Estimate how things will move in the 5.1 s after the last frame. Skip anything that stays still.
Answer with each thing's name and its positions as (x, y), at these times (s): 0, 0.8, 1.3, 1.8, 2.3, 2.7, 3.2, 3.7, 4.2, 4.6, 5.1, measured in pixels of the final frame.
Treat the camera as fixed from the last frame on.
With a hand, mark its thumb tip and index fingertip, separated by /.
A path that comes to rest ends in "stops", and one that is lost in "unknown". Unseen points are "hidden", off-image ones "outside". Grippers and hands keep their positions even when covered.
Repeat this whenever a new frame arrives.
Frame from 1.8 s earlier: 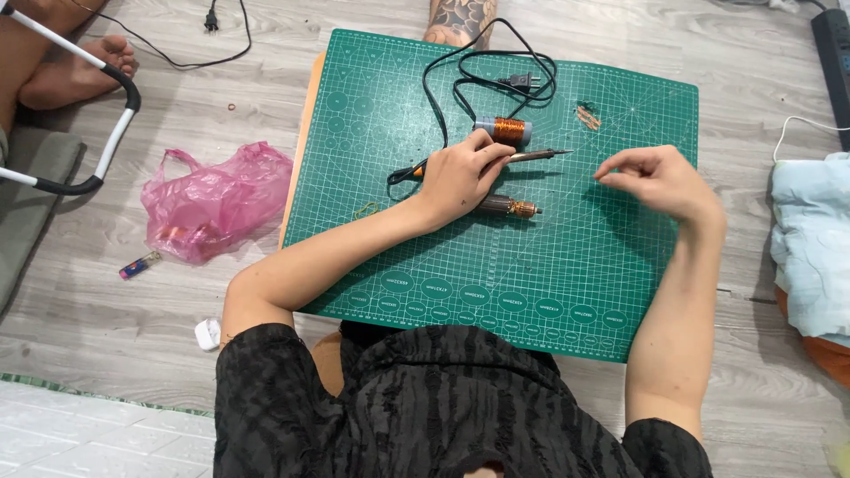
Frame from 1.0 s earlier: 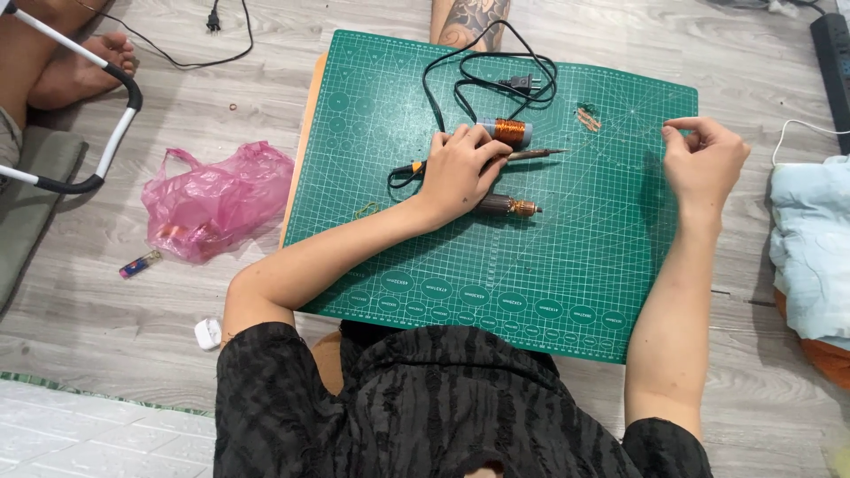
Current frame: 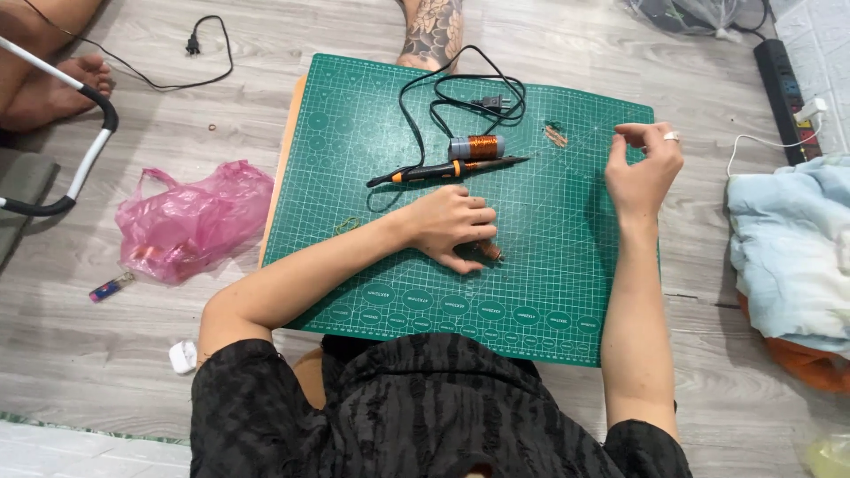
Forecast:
dark cylindrical tool with copper coil: (475, 244) (476, 180) (474, 182) (494, 218) (496, 220) (497, 213) (482, 188) (498, 210) (499, 221) (493, 213) (487, 197)
left hand: (481, 263)/(482, 232) (480, 157)/(486, 189) (469, 162)/(485, 178) (504, 227)/(504, 217) (508, 234)/(508, 194) (508, 227)/(510, 202) (498, 196)/(494, 184) (505, 226)/(506, 203) (509, 238)/(511, 190) (506, 226)/(511, 203) (502, 204)/(502, 190)
right hand: (619, 136)/(615, 131) (509, 187)/(497, 171) (519, 192)/(501, 195) (530, 205)/(510, 204) (525, 172)/(525, 179) (526, 176)/(526, 181) (531, 185)/(514, 188) (541, 201)/(531, 192) (528, 192)/(549, 193) (528, 183)/(554, 198) (525, 182)/(540, 192)

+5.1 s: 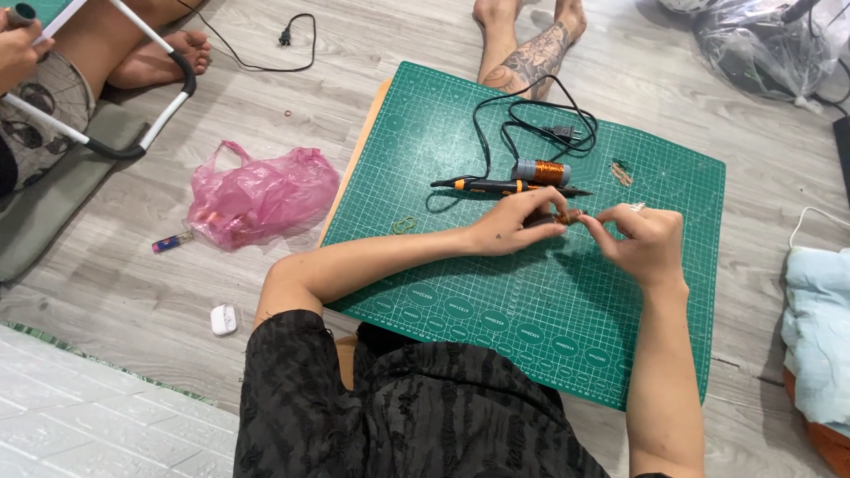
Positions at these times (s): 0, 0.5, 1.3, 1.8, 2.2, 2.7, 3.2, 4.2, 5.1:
dark cylindrical tool with copper coil: (546, 219) (555, 212) (557, 244) (555, 235) (553, 207) (557, 225) (549, 245) stops
left hand: (562, 228)/(563, 215) (564, 219)/(566, 211) (562, 263)/(573, 218) (567, 253)/(573, 229) (567, 218)/(568, 202) (572, 241)/(572, 222) (553, 260)/(563, 228) (546, 270)/(563, 234) (550, 264)/(559, 240)
right hand: (588, 211)/(602, 223) (589, 227)/(577, 225) (594, 208)/(602, 217) (591, 208)/(599, 218) (597, 216)/(593, 222) (596, 229)/(580, 226) (583, 232)/(580, 228) (582, 220)/(594, 223) (585, 220)/(599, 221)

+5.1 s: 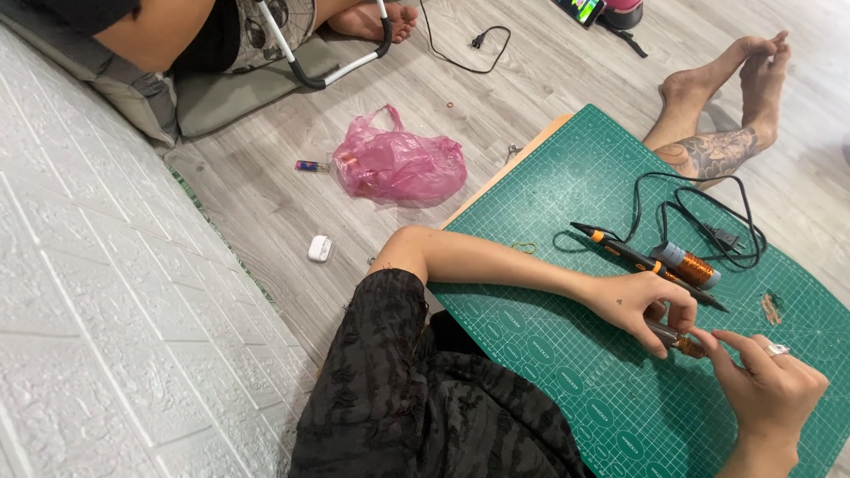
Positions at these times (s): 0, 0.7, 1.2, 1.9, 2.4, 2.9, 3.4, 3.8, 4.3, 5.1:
dark cylindrical tool with copper coil: (671, 336) (677, 317) (681, 304) (662, 339) (668, 336) (677, 303) (690, 332) (683, 340) (673, 345) (675, 333)
left hand: (659, 354)/(681, 335) (672, 334)/(682, 318) (679, 320)/(684, 305) (654, 356)/(690, 339) (653, 343)/(709, 314) (674, 321)/(685, 298) (674, 346)/(697, 330) (666, 350)/(690, 343) (659, 356)/(682, 352) (661, 346)/(699, 324)
right hand: (707, 331)/(724, 340) (712, 322)/(724, 336) (709, 347)/(696, 325) (710, 330)/(717, 331) (717, 321)/(733, 342) (723, 322)/(728, 340) (722, 346)/(719, 326) (734, 327)/(738, 326) (731, 323)/(724, 319) (731, 318)/(737, 327)

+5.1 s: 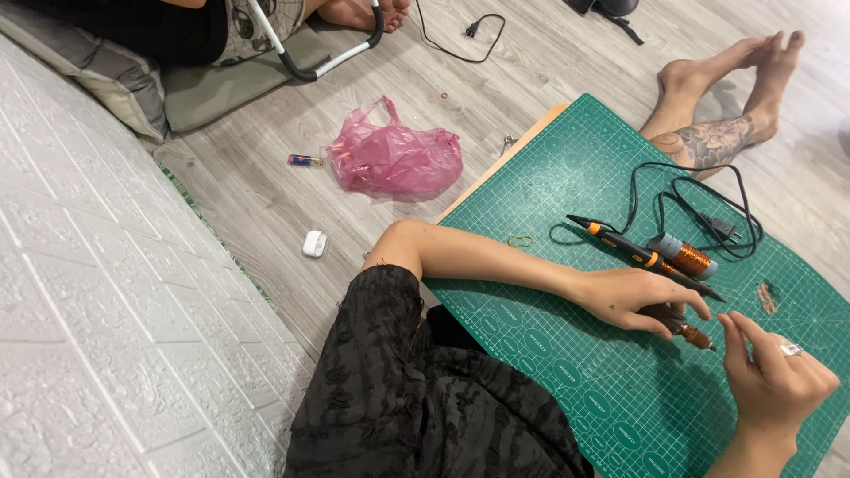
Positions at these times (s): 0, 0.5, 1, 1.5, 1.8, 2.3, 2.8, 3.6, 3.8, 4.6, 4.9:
dark cylindrical tool with copper coil: (677, 325) (689, 292) (692, 325) (670, 333) (666, 330) (670, 322) (680, 281) (664, 330) (667, 327) (674, 269) (682, 301)
left hand: (663, 338)/(702, 317) (680, 307)/(701, 300) (675, 334)/(700, 329) (663, 348)/(709, 304) (658, 342)/(705, 312) (662, 334)/(686, 317) (686, 291)/(692, 285) (664, 343)/(697, 320) (665, 344)/(708, 304) (688, 283)/(694, 269) (684, 316)/(699, 309)
right hand: (733, 309)/(739, 318) (735, 316)/(736, 322) (731, 345)/(720, 310) (720, 315)/(740, 333) (718, 316)/(729, 326) (718, 316)/(729, 312) (726, 320)/(723, 311) (709, 312)/(720, 323) (704, 311)/(737, 341) (712, 319)/(711, 322) (722, 318)/(717, 314)

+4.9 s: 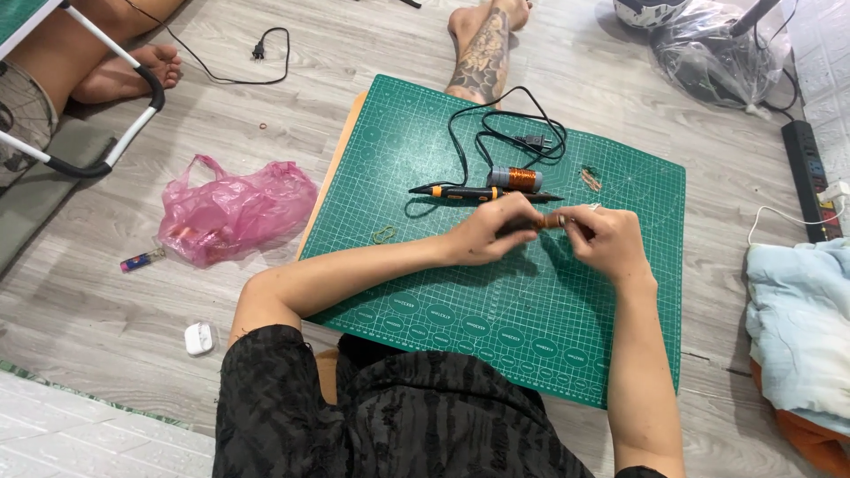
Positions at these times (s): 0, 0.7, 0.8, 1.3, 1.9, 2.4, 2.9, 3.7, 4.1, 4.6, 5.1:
dark cylindrical tool with copper coil: (527, 223) (529, 254) (529, 255) (533, 232) (519, 199) (536, 260) (535, 259) (530, 224) (523, 201) (524, 201) (538, 276)
left hand: (535, 234)/(542, 223) (532, 268)/(550, 231) (533, 269)/(549, 246) (536, 243)/(539, 233) (529, 208)/(533, 201) (541, 272)/(544, 257) (540, 271)/(555, 236) (539, 237)/(548, 222) (535, 209)/(537, 197) (533, 208)/(535, 198) (539, 288)/(552, 263)
right hand: (567, 218)/(562, 216) (565, 207)/(599, 228) (564, 210)/(602, 228) (584, 202)/(612, 222) (590, 226)/(578, 222) (583, 225)/(586, 221) (576, 215)/(625, 242) (609, 190)/(631, 217) (613, 192)/(626, 215) (583, 223)/(591, 244) (576, 210)/(613, 233)

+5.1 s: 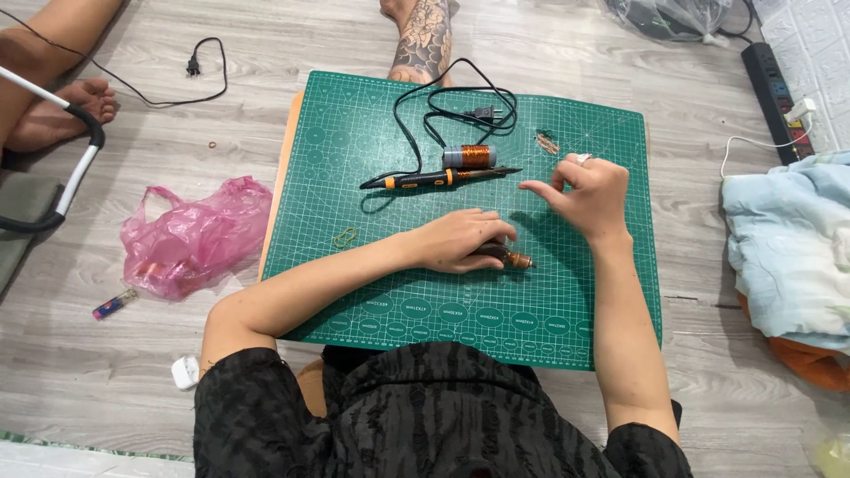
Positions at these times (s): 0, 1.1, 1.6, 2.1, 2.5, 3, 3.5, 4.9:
dark cylindrical tool with copper coil: (498, 252) (472, 190) (466, 185) (493, 232) (491, 241) (493, 230) (490, 227) (492, 242)
left hand: (501, 264)/(510, 237) (484, 199)/(484, 183) (475, 192)/(474, 182) (500, 246)/(507, 237) (499, 252)/(503, 239) (498, 240)/(500, 208) (501, 237)/(503, 217) (499, 253)/(503, 236)
right hand: (524, 178)/(565, 194) (539, 165)/(581, 192) (527, 175)/(561, 208) (520, 188)/(525, 209) (507, 191)/(529, 196) (504, 190)/(537, 195) (506, 193)/(540, 198) (518, 190)/(544, 196)

